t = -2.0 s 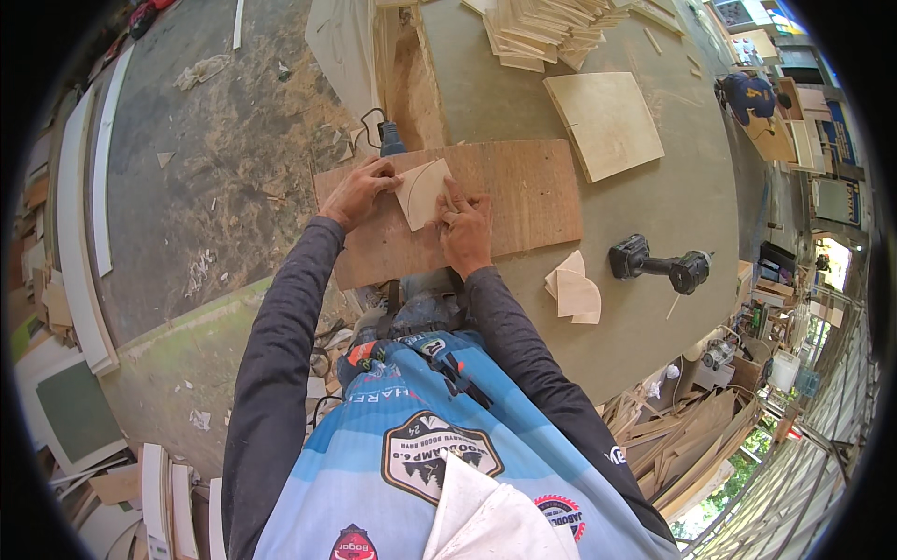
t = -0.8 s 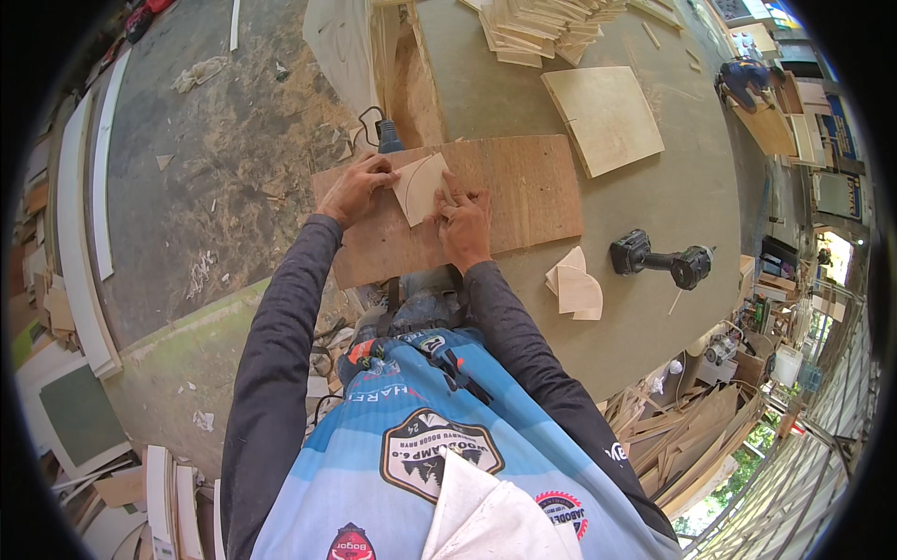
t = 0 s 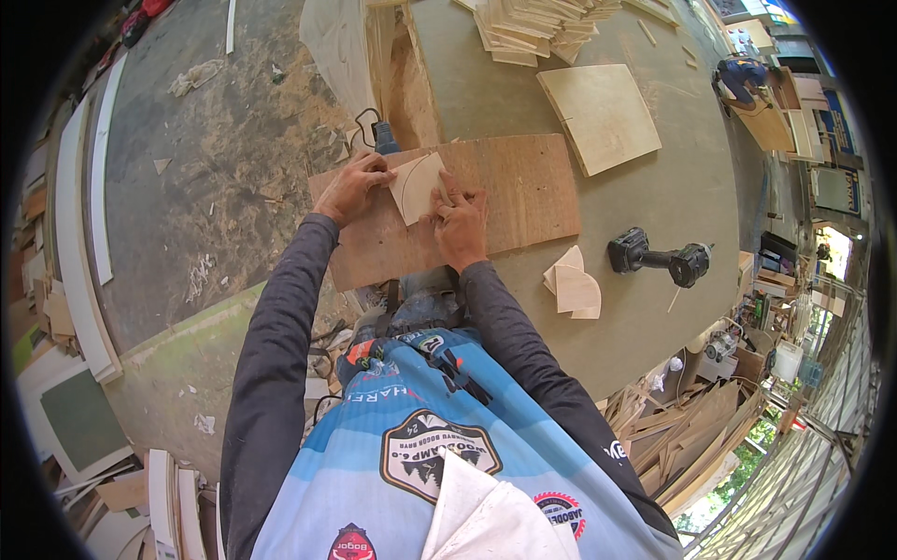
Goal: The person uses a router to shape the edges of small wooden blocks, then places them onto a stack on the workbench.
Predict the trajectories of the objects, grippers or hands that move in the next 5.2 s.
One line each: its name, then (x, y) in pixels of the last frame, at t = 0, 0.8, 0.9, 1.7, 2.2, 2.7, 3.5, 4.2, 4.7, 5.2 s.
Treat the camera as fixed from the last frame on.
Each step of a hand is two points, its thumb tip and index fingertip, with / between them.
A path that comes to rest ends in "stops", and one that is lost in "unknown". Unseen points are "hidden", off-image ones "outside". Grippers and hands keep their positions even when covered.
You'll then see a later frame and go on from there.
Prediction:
quarter-round plywood block: (419, 189) (421, 189) (421, 189) (421, 189) (421, 188) (423, 188) (424, 188) (424, 186) (425, 185) (449, 171)
left hand: (383, 180)/(396, 176) (383, 180)/(393, 177) (380, 180)/(396, 175) (382, 178)/(398, 174) (378, 178)/(400, 171) (377, 179)/(401, 170) (378, 176)/(402, 168) (379, 175)/(402, 168) (377, 175)/(403, 166) (367, 169)/(403, 162)
right hand: (432, 208)/(429, 197) (435, 211)/(430, 199) (435, 211)/(430, 200) (432, 213)/(431, 199) (433, 214)/(431, 198) (434, 214)/(431, 199) (433, 216)/(430, 199) (430, 213)/(430, 197) (428, 211)/(430, 196) (450, 199)/(453, 180)

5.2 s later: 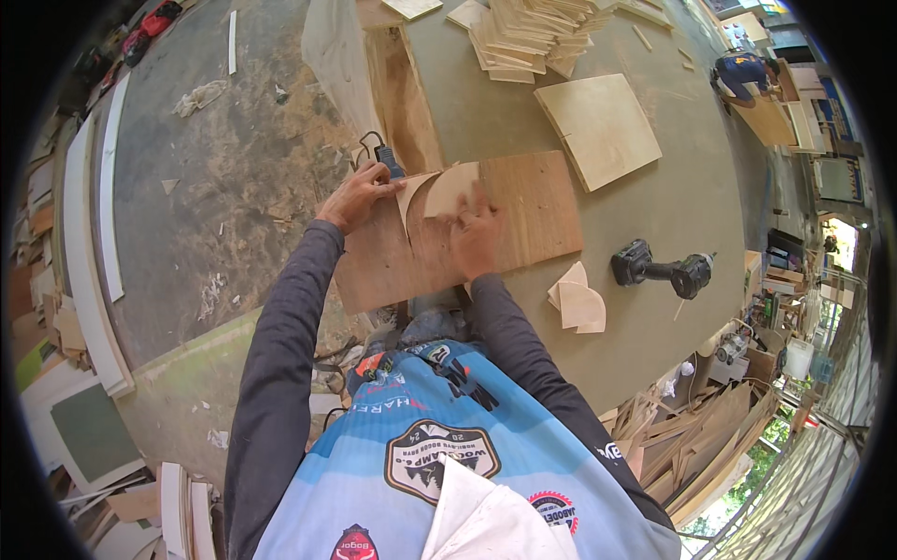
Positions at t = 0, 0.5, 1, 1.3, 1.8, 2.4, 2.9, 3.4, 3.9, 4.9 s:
quarter-round plywood block: (451, 192) (468, 188) (479, 192) (476, 192) (539, 271) (575, 301) (591, 314) stops
curved plywood offcut: (408, 192) (410, 175) (363, 164) hidden hidden hidden hidden hidden hidden hidden
square plywood block: hidden hidden outside outside outside outside outside outside outside (469, 251)
left hand: (371, 193)/(405, 185) (383, 183)/(404, 172) (359, 166)/(358, 162) (253, 251)/(254, 252) (243, 331)/(244, 330) (263, 261)/(263, 256) (260, 265)/(258, 260) (262, 266)/(260, 262) (282, 295)/(283, 295) (366, 302)/(363, 304)
right hand: (453, 219)/(455, 200) (460, 219)/(474, 197) (465, 217)/(486, 201) (476, 221)/(493, 182) (516, 282)/(569, 273) (556, 313)/(600, 294) (567, 324)/(612, 317) (586, 301)/(612, 296) outside (446, 291)/(500, 249)

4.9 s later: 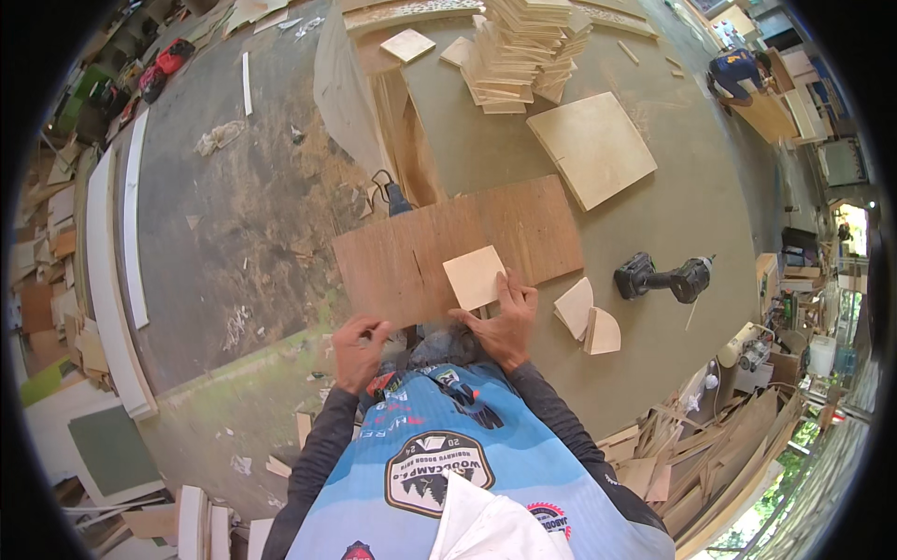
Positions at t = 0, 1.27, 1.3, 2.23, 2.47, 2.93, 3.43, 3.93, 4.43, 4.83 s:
square plywood block: (475, 277) (452, 292) stops
left hand: (382, 327)/(379, 329) (436, 326)/(431, 311) stops
right hand: (456, 315)/(505, 274) (474, 318)/(456, 278) stops

